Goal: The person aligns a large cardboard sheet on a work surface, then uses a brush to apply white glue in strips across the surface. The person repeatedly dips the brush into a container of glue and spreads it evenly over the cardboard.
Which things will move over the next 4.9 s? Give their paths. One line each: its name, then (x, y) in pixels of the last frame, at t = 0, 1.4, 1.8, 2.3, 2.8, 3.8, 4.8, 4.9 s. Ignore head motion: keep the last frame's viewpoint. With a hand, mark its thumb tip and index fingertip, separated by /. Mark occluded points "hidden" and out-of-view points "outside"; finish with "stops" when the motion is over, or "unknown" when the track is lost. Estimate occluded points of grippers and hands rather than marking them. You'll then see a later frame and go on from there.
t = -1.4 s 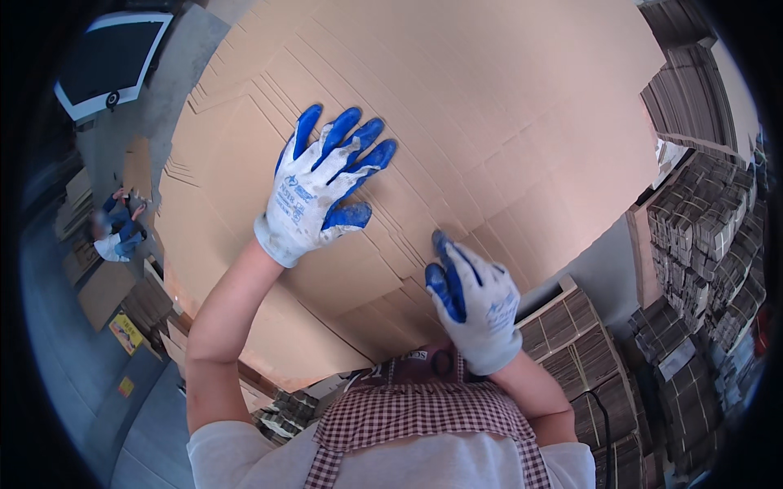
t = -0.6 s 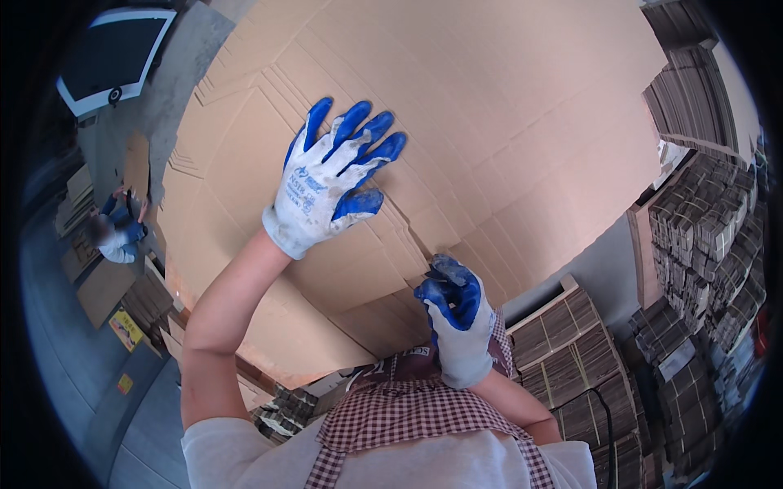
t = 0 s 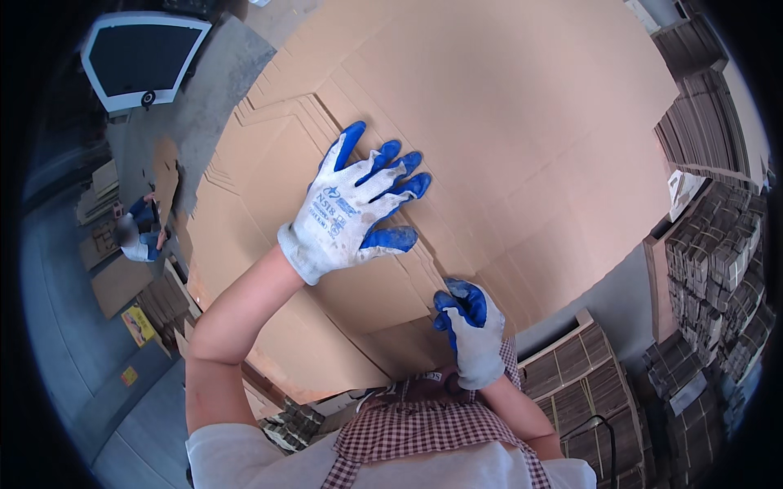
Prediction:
stack of large flat cardboard sheets: (471, 177) (471, 183) (463, 181) (459, 174) (461, 173) (459, 171) (449, 145) (446, 149)
left hand: (414, 240)/(425, 179) (399, 229)/(412, 185) (418, 288)/(434, 216) (407, 292)/(427, 218) (402, 299)/(421, 224) (402, 302)/(424, 227) (401, 283)/(398, 213) (383, 261)/(356, 198)
right hand: (440, 302)/(444, 284) (443, 237)/(457, 204) (443, 237)/(457, 201) (445, 237)/(461, 202) (445, 236)/(464, 201) (441, 236)/(458, 201) (446, 228)/(464, 191) (442, 230)/(451, 191)

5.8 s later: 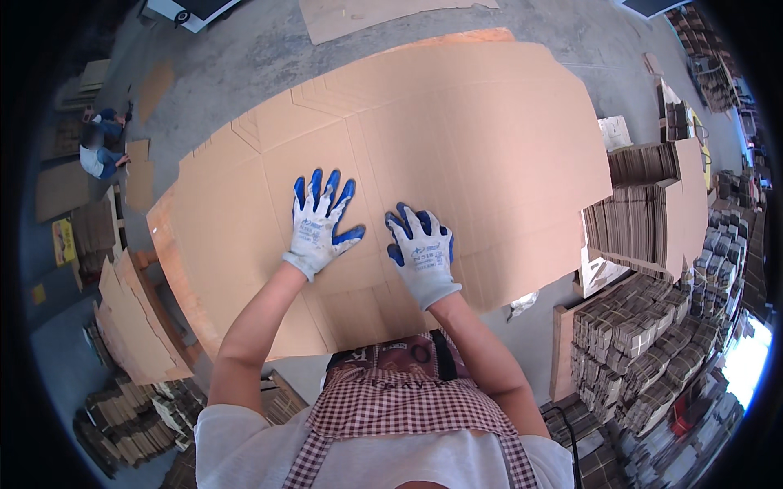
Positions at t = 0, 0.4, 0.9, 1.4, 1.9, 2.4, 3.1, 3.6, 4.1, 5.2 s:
stack of large flat cardboard sheets: (410, 186) (410, 186) (410, 186) (410, 186) (438, 186) (477, 175) (477, 175) (471, 190) stops
left hand: (359, 230)/(352, 182) (359, 227)/(352, 179) (355, 225)/(347, 179) (411, 195)/(433, 148) (412, 90)/(418, 68) (412, 114)/(430, 87) (430, 201)/(454, 176) stops
right hand: (394, 248)/(390, 219) (395, 246)/(396, 217) (428, 288)/(434, 267) (440, 290)/(437, 278) (453, 261)/(432, 260) (459, 272)/(457, 264) (444, 279)/(459, 256) (444, 271)/(458, 254) (447, 272)/(456, 256) (447, 270)/(459, 249)

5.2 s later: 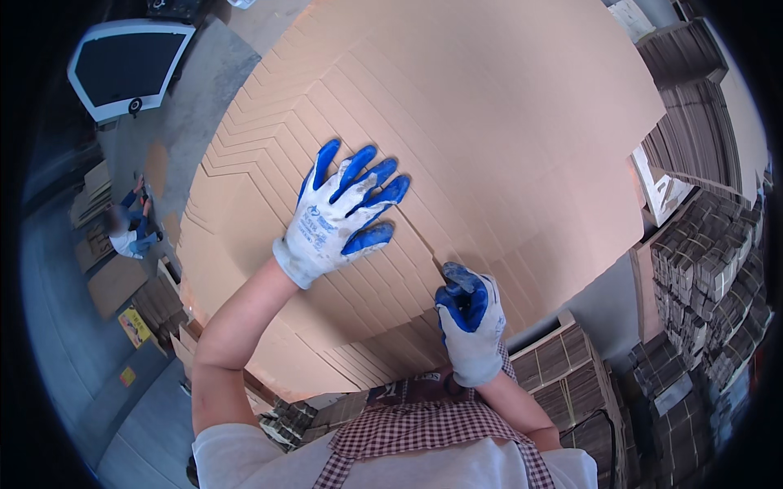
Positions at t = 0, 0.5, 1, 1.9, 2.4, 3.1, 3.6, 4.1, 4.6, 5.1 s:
stack of large flat cardboard sheets: (447, 171) (351, 279) stops
plastic-lined bowl of white glue: (592, 237) (592, 237) (592, 237) (592, 237) (592, 237) (599, 255) (666, 312) (663, 353) (584, 351) (509, 327)
glue brush: (586, 260) (586, 260) (586, 260) (586, 260) (586, 260) (607, 283) (691, 352) (723, 409) (618, 431) (559, 406)
left hand: (391, 229)/(406, 181) (389, 224)/(407, 179) (385, 216)/(405, 176) (596, 309)/(593, 295) (590, 223)/(588, 213) (605, 233)/(598, 232) (670, 290)/(668, 284) (639, 382)/(649, 345) (542, 391)/(530, 367) (474, 373)/(441, 349)
right hand: (441, 303)/(450, 273) (440, 308)/(457, 280) (469, 341)/(481, 317) (596, 309)/(592, 304) (574, 272)/(559, 268) (606, 286)/(599, 274) (686, 355)/(686, 344) (725, 399)/(733, 381) (612, 424)/(620, 402) (558, 392)/(562, 365)

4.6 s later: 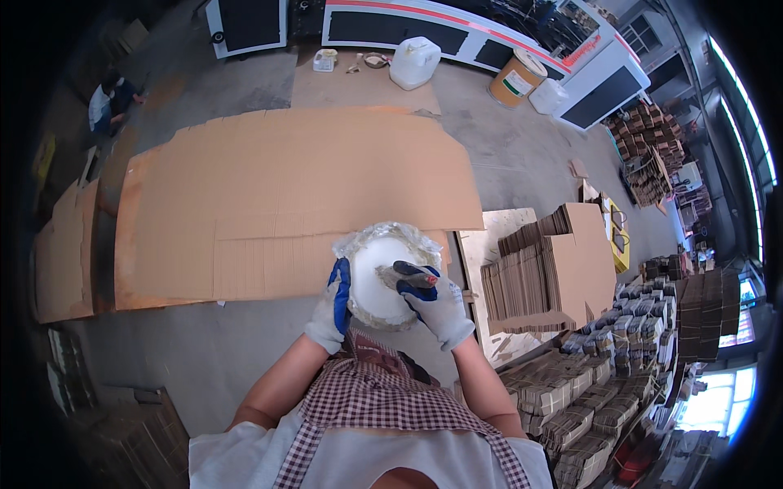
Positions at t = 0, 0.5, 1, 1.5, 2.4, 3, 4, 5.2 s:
plastic-lined bowl of white glue: (387, 276) (352, 229) (337, 212) (340, 206) (225, 163) (224, 155) (245, 150) (245, 150)
glue brush: (409, 278) (377, 226) (390, 192) (389, 195) (445, 193) (431, 189) (469, 180) (463, 179)
left hand: (355, 286)/(353, 258) (323, 245)/(317, 220) (293, 213)/(303, 203) (297, 207)/(308, 197) (189, 174)/(209, 159) (231, 166)/(215, 157) (364, 206)/(355, 180) unknown
right hand: (405, 294)/(408, 268) (371, 234)/(377, 212) (405, 174)/(395, 187) (401, 178)/(384, 184) (455, 194)/(441, 193) (445, 190)/(433, 187) (464, 177)/(471, 176) (460, 179)/(465, 176)

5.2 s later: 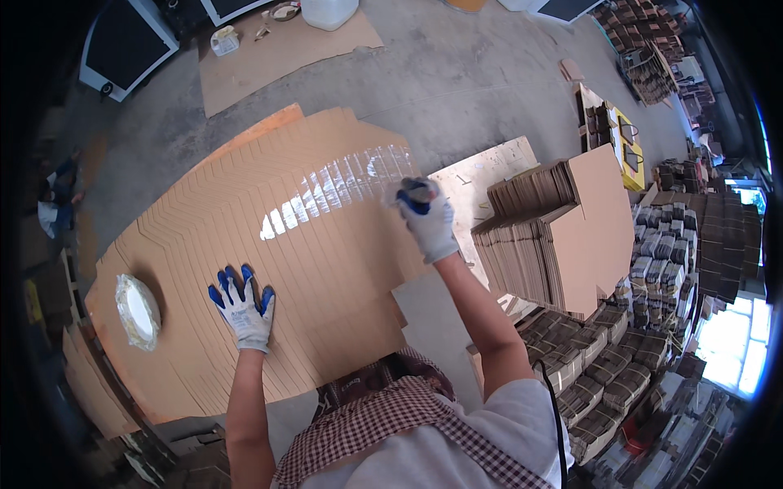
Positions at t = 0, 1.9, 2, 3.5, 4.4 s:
glue brush: (410, 192) (442, 196) (437, 198) (407, 164) (405, 141)
right hand: (403, 200)/(411, 186) (434, 197)/(447, 189) (428, 199)/(440, 189) (396, 167)/(403, 157) (390, 146)/(413, 139)

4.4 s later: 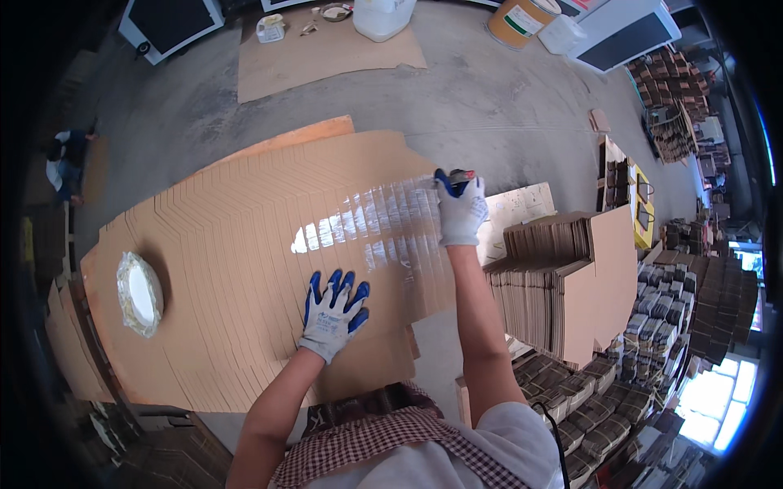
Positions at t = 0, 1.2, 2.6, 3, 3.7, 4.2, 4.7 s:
glue brush: (450, 178) (317, 228) (344, 193) (337, 233) (356, 229) (372, 267) (318, 277)
left hand: (364, 313)/(364, 286) (292, 309)/(279, 283) (274, 302)/(264, 276) (270, 303)/(261, 278) (271, 301)/(261, 275) stops
right hand: (436, 180)/(458, 178) (307, 239)/(315, 220) (329, 198)/(351, 186) (329, 246)/(332, 227) (354, 241)/(354, 216) (363, 286)/(366, 266) (317, 301)/(311, 280)

